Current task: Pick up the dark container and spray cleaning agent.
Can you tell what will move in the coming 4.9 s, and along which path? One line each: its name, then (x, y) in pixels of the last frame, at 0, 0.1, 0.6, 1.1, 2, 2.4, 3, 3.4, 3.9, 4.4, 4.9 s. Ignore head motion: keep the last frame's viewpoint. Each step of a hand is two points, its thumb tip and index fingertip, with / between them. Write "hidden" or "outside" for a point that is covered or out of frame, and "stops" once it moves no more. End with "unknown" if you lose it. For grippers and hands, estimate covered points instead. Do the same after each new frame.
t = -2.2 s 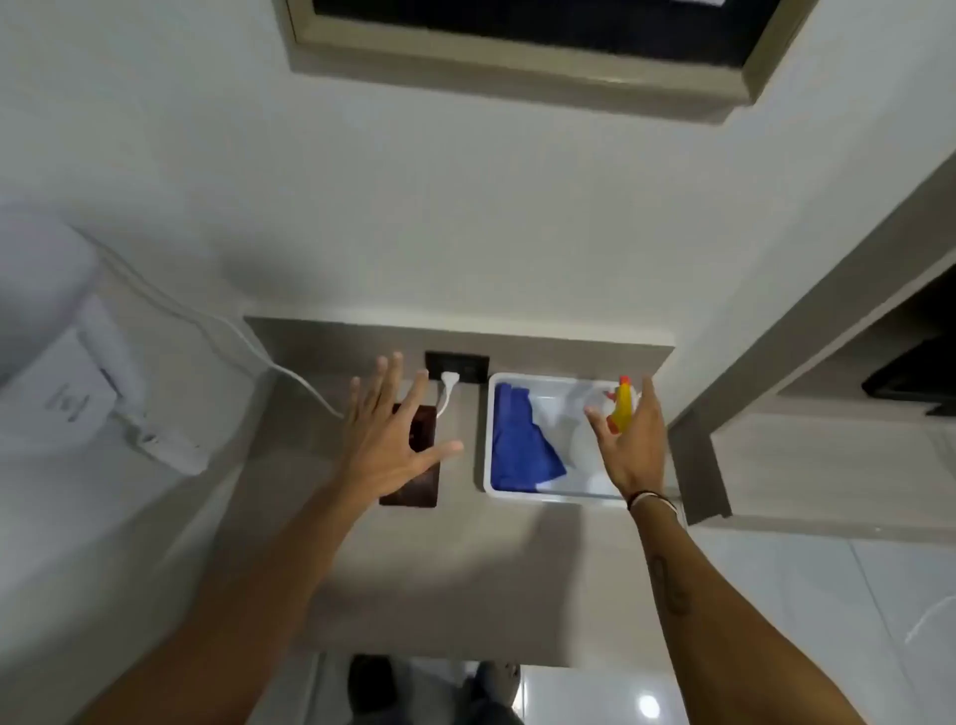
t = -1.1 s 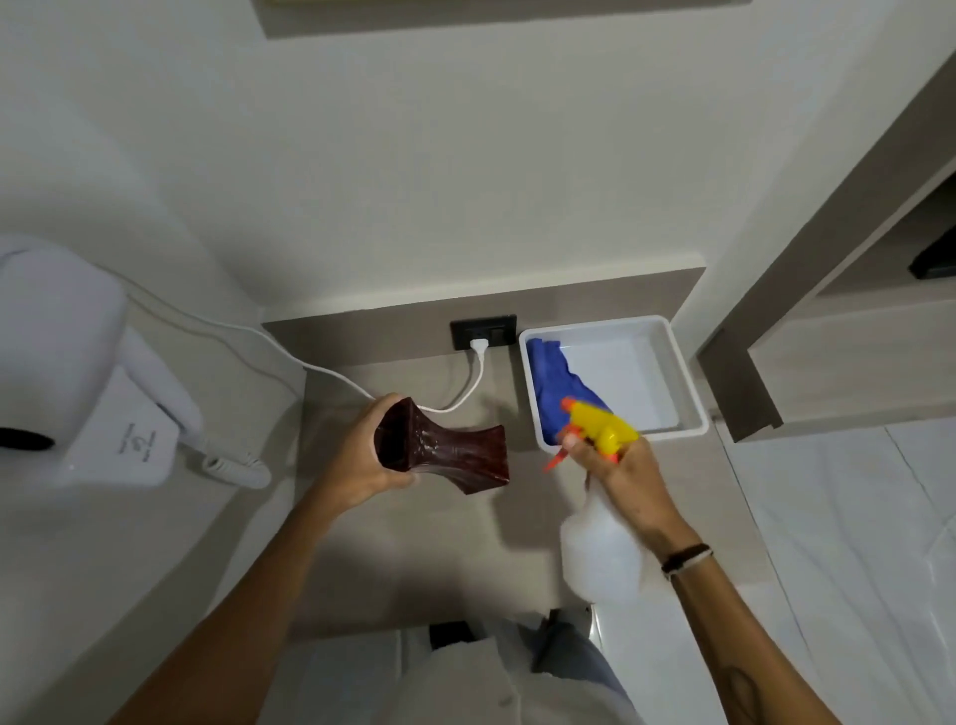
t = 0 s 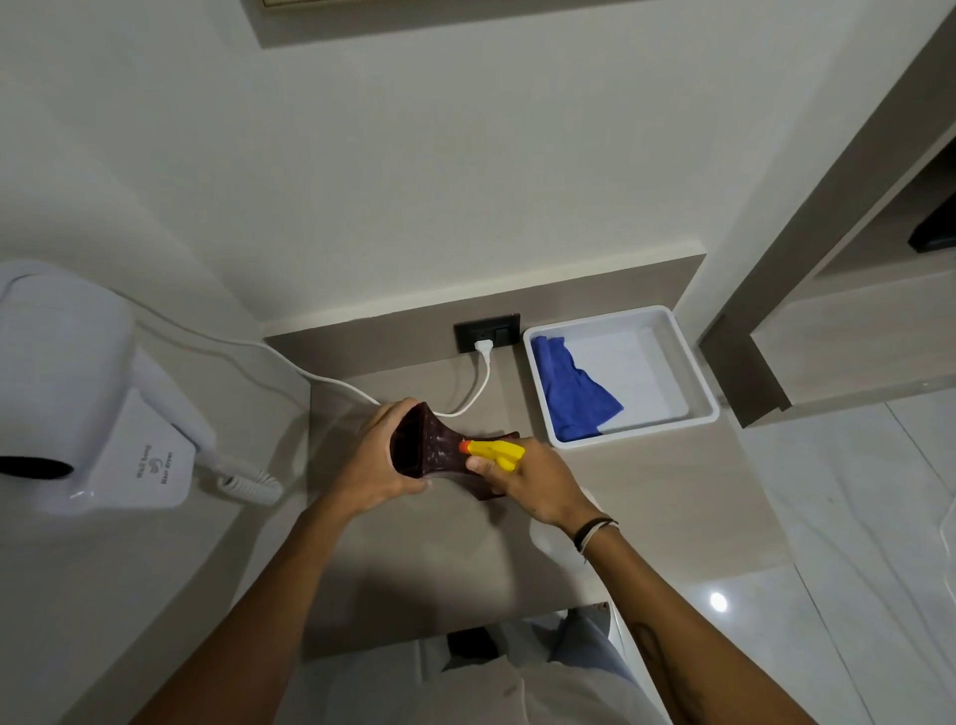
dark red vase-shaped container: (445, 450) (445, 450) (457, 452) (451, 453) (455, 449) (462, 458) (451, 473) (449, 474) (451, 476) (463, 472) (467, 473)
spray bottle with yellow trigger head: (535, 505) (535, 503) (582, 503) (552, 512) (546, 498) (577, 503) (540, 507) (565, 506) (555, 509) (582, 508) (624, 445)
left hand: (431, 485)/(416, 402) (431, 485)/(416, 401) (434, 492)/(416, 406) (441, 422)/(404, 392) (428, 487)/(418, 395) (438, 489)/(428, 414) (437, 454)/(421, 413) (410, 515)/(410, 421) (449, 453)/(414, 452) (448, 464)/(436, 421) (446, 479)/(434, 393)
right hand: (472, 454)/(468, 441) (474, 450)/(470, 440) (506, 458)/(519, 463) (493, 466)/(492, 460) (487, 455)/(484, 454) (503, 464)/(513, 464) (481, 478)/(486, 484) (484, 485)/(500, 474) (488, 489)/(491, 481) (502, 489)/(522, 476) (588, 404)/(608, 384)

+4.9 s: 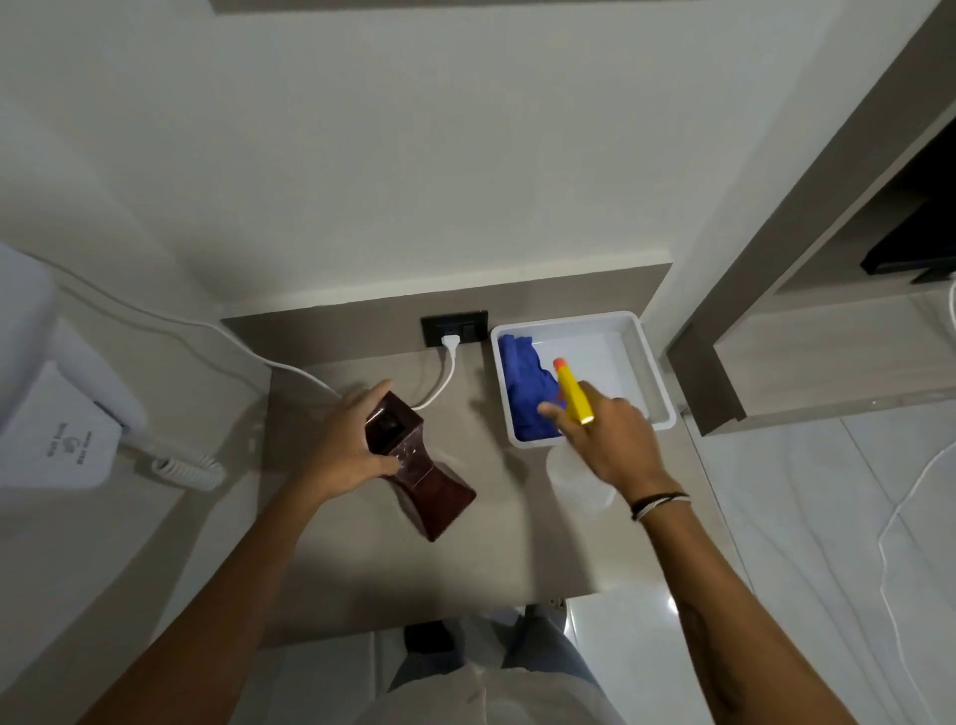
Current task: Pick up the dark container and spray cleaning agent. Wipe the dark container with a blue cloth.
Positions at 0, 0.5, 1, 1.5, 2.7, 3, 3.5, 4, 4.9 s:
dark red vase-shaped container: (418, 466) (437, 445) (441, 442) (444, 437) (428, 467) (425, 470) (451, 473) (404, 464) (411, 463)
spray bottle with yellow trigger head: (580, 445) (609, 363) (614, 364) stops
blue cloth: (527, 389) (527, 389) (527, 389) (527, 384) (553, 514) (485, 482) (421, 457) (431, 465) (469, 475)
left hand: (397, 471)/(391, 384) (422, 467)/(438, 379) (445, 471)/(427, 377) (466, 469)/(433, 385) (410, 498)/(403, 409) (407, 502)/(400, 413) (406, 503)/(407, 430) (404, 510)/(387, 428) (385, 500)/(380, 426)
right hand: (541, 403)/(565, 384) (598, 350)/(607, 321) (606, 335)/(649, 307) (509, 404)/(516, 355) (572, 489)/(553, 501) (487, 497)/(494, 442) (421, 504)/(426, 445) (438, 514)/(433, 446) (481, 496)/(485, 437)

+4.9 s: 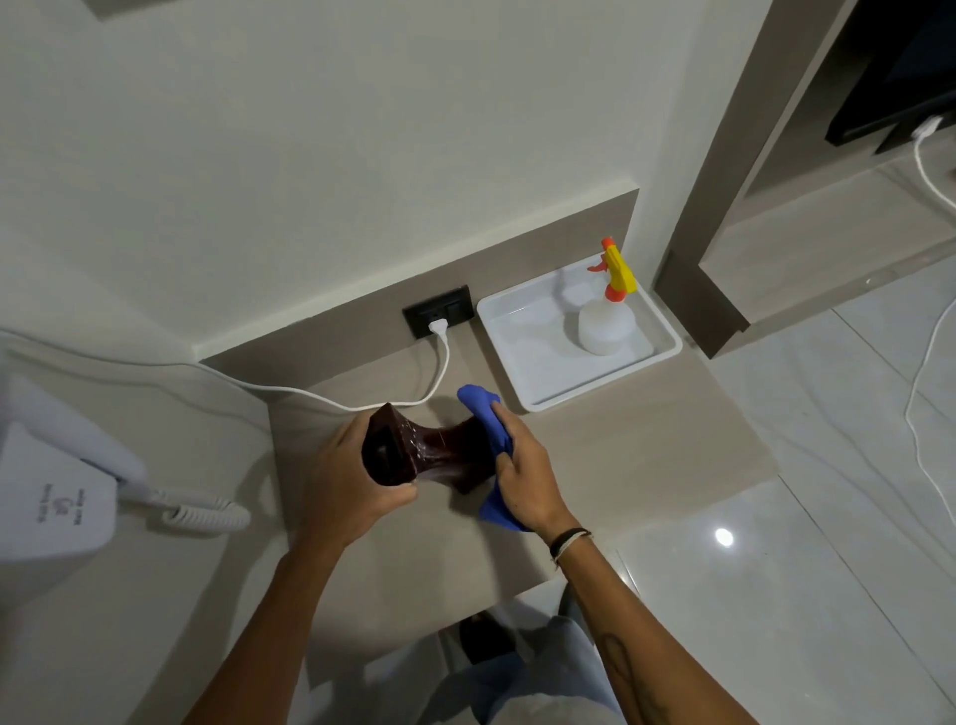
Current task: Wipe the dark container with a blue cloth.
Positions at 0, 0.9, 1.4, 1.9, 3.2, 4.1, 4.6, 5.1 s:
dark red vase-shaped container: (430, 450) (415, 454) (426, 448) (429, 460) (428, 469) (414, 450) (434, 446) (447, 421)
blue cloth: (491, 448) (470, 438) (517, 477) (510, 471) (508, 478) (433, 440) (528, 462) (528, 333)
left hand: (413, 493)/(389, 422) (420, 499)/(389, 429) (415, 474)/(385, 442) (421, 505)/(372, 422) (397, 450)/(361, 420) (423, 498)/(396, 441) (431, 480)/(398, 410) (483, 451)/(409, 378)
right hand: (510, 465)/(498, 407) (473, 489)/(452, 426) (524, 473)/(508, 427) (524, 461)/(495, 423) (525, 475)/(496, 434) (448, 505)/(430, 435) (548, 447)/(517, 411) (521, 358)/(512, 327)

